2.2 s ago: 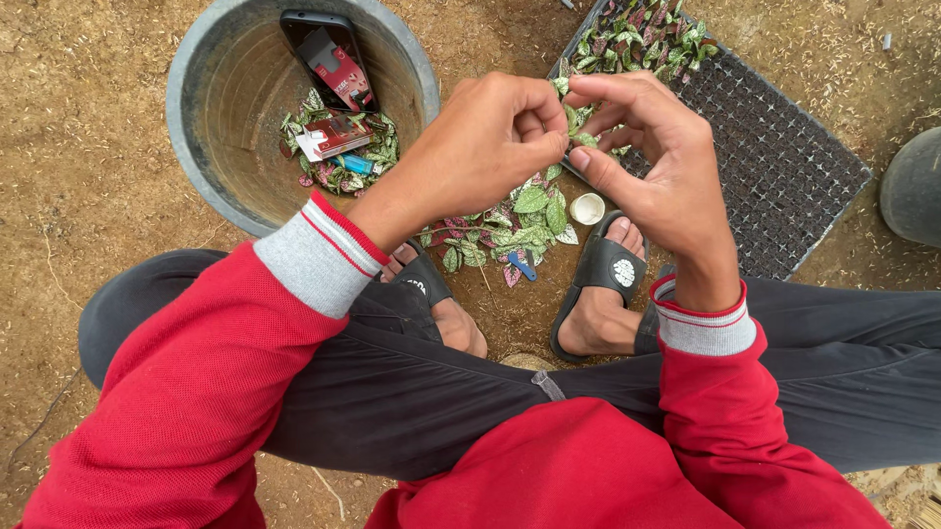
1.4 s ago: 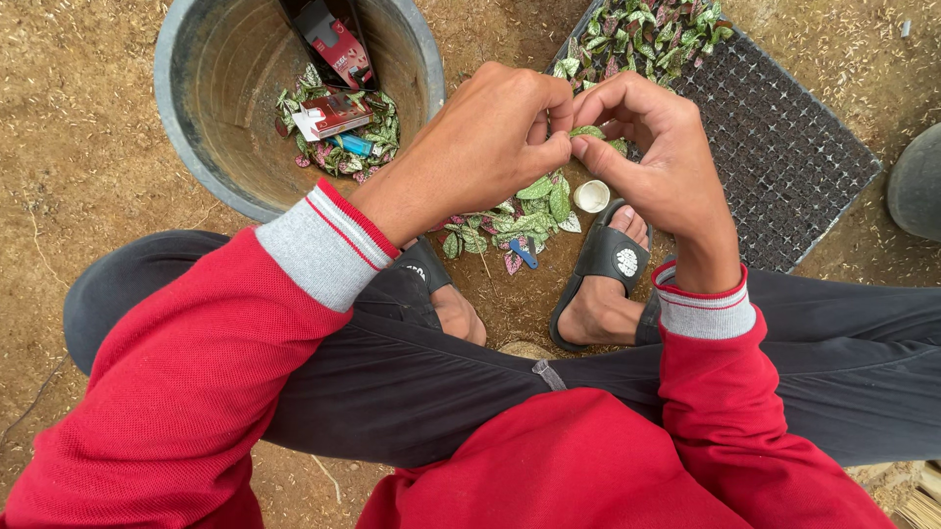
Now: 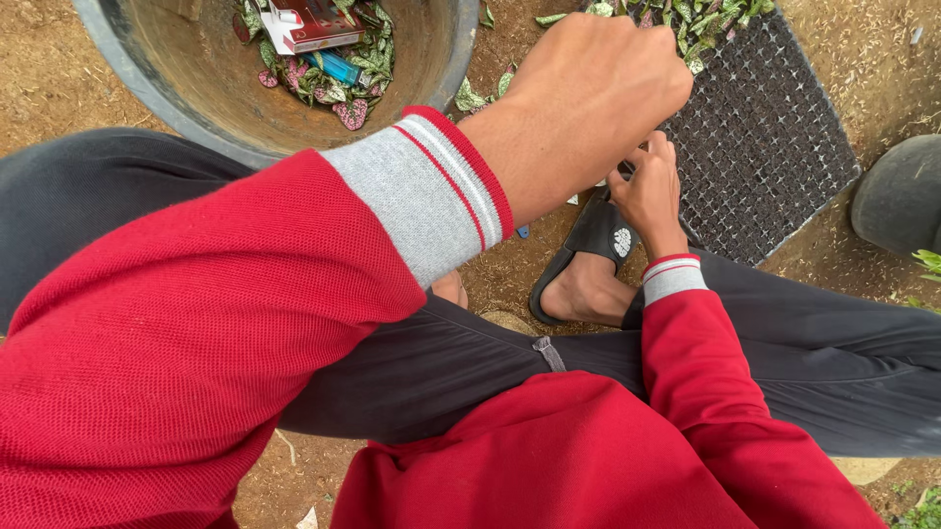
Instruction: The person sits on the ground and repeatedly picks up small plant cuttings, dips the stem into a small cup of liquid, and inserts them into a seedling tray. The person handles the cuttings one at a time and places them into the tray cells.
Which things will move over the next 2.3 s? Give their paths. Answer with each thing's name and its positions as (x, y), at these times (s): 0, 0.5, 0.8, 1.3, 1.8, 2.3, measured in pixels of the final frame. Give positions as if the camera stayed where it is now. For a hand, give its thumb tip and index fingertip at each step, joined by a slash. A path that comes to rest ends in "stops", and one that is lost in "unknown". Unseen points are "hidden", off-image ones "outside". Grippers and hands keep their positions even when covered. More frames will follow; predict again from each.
small green leaf cutting: hidden hidden hidden hidden (739, 74) (732, 48)
left hand: (609, 128)/(632, 97) (620, 116)/(633, 101) (616, 118)/(630, 100) (618, 125)/(624, 101) (593, 120)/(602, 114) (591, 117)/(594, 114)
right hand: (609, 169)/(615, 154) (600, 165)/(614, 146) (603, 164)/(611, 150) (641, 160)/(643, 158) (739, 59)/(744, 65) (736, 34)/(741, 33)

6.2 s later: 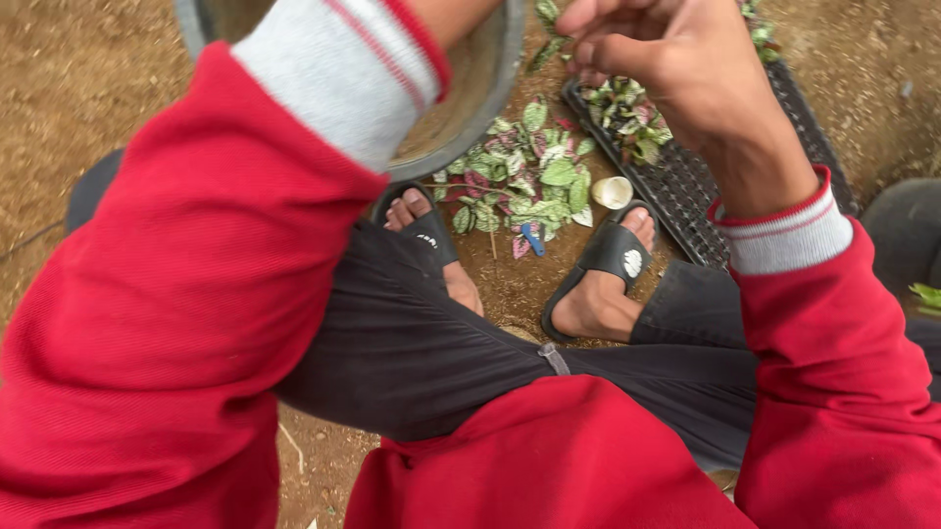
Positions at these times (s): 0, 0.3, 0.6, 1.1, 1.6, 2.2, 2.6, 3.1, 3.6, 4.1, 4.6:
green and white speckled cutting: hidden (686, 73) (692, 111) (685, 115) (685, 138) (693, 134) (710, 125) (706, 139) (703, 134) (715, 142) (717, 143)
right hand: (589, 55)/(577, 31) (698, 98)/(709, 69) (703, 132)/(711, 110) (691, 145)/(704, 123) (696, 144)/(710, 134) (700, 136)/(711, 122) (695, 141)/(736, 109) (688, 131)/(714, 130) (695, 134)/(722, 125) (690, 128)/(726, 127) (704, 129)/(723, 123)

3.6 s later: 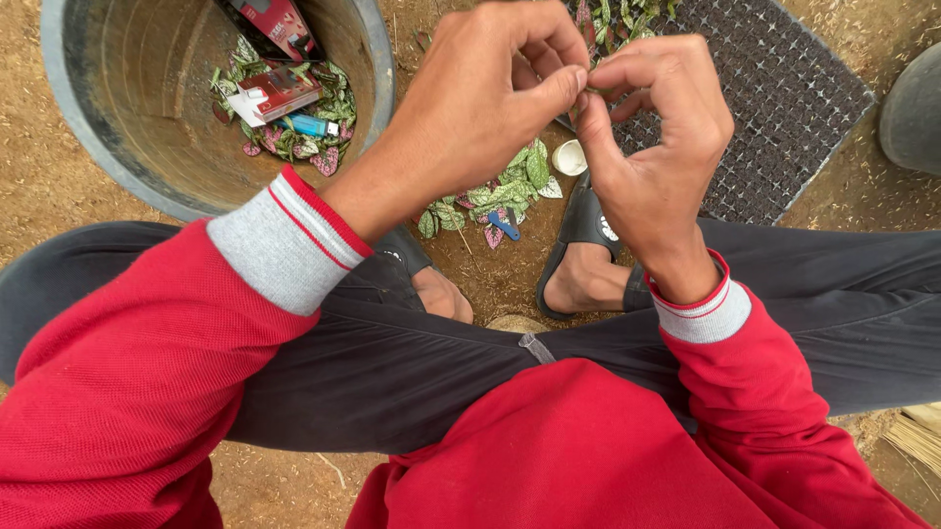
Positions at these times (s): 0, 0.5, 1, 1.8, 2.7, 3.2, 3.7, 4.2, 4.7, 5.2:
green and white speckled cutting: (591, 85) (605, 90) (609, 90) (594, 153) hidden hidden (585, 160) (603, 155) (692, 29) (682, 20)
left hand: (577, 73)/(573, 70) (581, 65)/(580, 77) (579, 63)/(577, 89) (598, 48)/(579, 67) (603, 63)/(583, 84) (601, 59)/(584, 79) (600, 57)/(582, 71) (595, 52)/(583, 63) (592, 29)/(576, 42) (587, 35)/(575, 43)
right hand: (586, 87)/(602, 72) (575, 84)/(602, 73) (589, 80)/(603, 69) (594, 160)/(597, 150) (585, 156)/(595, 148) (580, 160)/(598, 144) (582, 167)/(591, 153) (601, 163)/(604, 152) (678, 28)/(690, 19) (676, 24)/(682, 10)

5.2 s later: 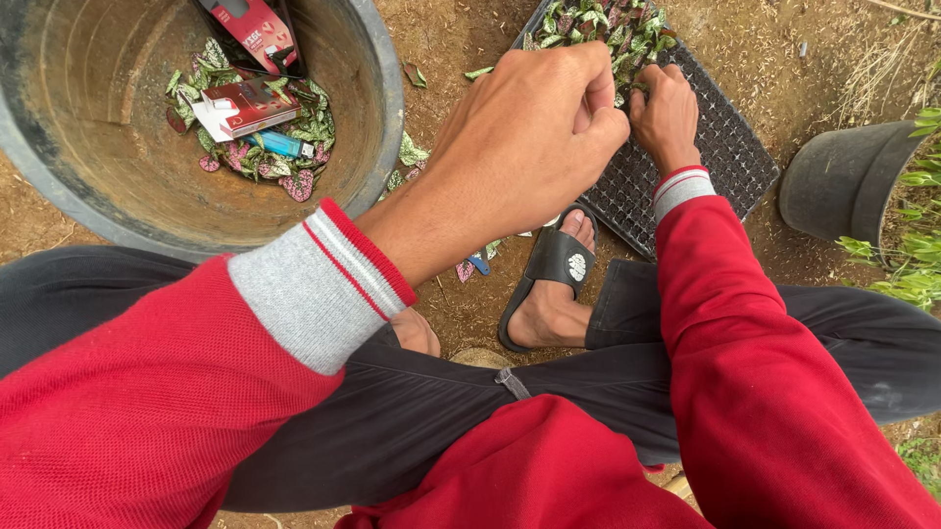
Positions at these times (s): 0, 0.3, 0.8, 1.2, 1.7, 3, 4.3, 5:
bunch of green and red cuttings: hidden hidden hidden hidden hidden hidden (261, 50) (498, 166)
left hand: (606, 113)/(591, 117) (610, 108)/(590, 110) (616, 109)/(593, 106) (595, 74)/(575, 69) outside (215, 141)/(204, 107) (249, 30)/(252, 42) (492, 160)/(483, 165)
right hand: (633, 88)/(639, 77) (632, 87)/(635, 73) (614, 77)/(631, 69) (625, 89)/(637, 73) (649, 95)/(647, 73) (475, 216)/(467, 199) (458, 207)/(458, 184) (513, 185)/(516, 156)

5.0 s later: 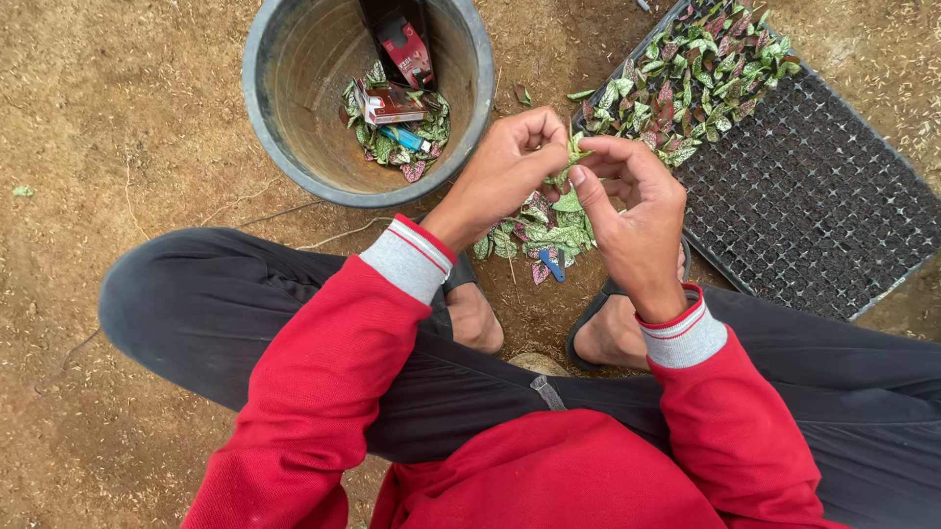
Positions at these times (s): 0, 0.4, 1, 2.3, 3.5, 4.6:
bunch of green and red cuttings: (568, 156) (561, 164) (567, 157) (590, 170) (587, 164) (579, 174)
green cutting with thin stem: hidden hidden hidden (642, 146) (620, 144) (637, 145)
left hand: (566, 154)/(557, 157) (552, 152)/(555, 145) (558, 151)/(587, 140) (598, 128)/(619, 154) (597, 136)/(603, 150) (606, 144)/(614, 145)
right hand: (576, 170)/(583, 145) (572, 177)/(573, 165) (579, 174)/(575, 162) (669, 143)/(664, 135) (598, 164)/(619, 140) (626, 147)/(626, 135)

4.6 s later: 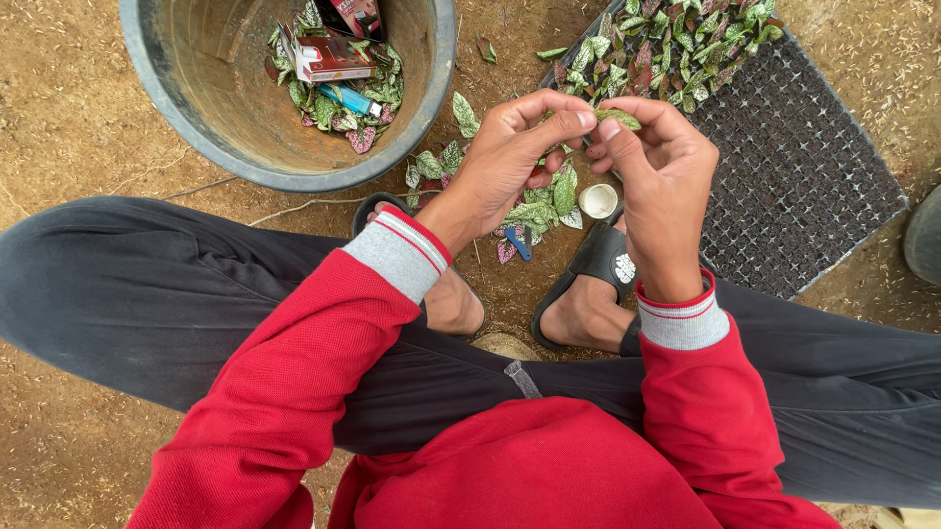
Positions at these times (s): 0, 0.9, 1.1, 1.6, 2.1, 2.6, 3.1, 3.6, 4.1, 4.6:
bunch of green and red cuttings: (551, 150) (595, 120) (572, 114) (570, 115) (579, 112) (569, 117) (549, 151) (536, 148) stops
green cutting with thin stem: (616, 119) (627, 200) (624, 201) (614, 201) (648, 191) (729, 116) (718, 104) (715, 99) (730, 95) (731, 98)
left hand: (583, 118)/(590, 118) (609, 91)/(616, 109) (617, 93)/(625, 108) (617, 96)/(627, 109) (629, 95)/(634, 114) (623, 102)/(623, 121) (587, 107)/(585, 121) (571, 102)/(568, 119) (575, 105)/(569, 120) (576, 109)/(572, 120)
right hand: (605, 122)/(604, 107) (624, 201)/(629, 195) (617, 204)/(623, 198) (612, 207)/(617, 197) (655, 188)/(657, 191) (726, 114)/(736, 111) (716, 102)/(725, 100) (711, 89)/(711, 91) (725, 88)/(726, 88) (727, 89)/(728, 90)

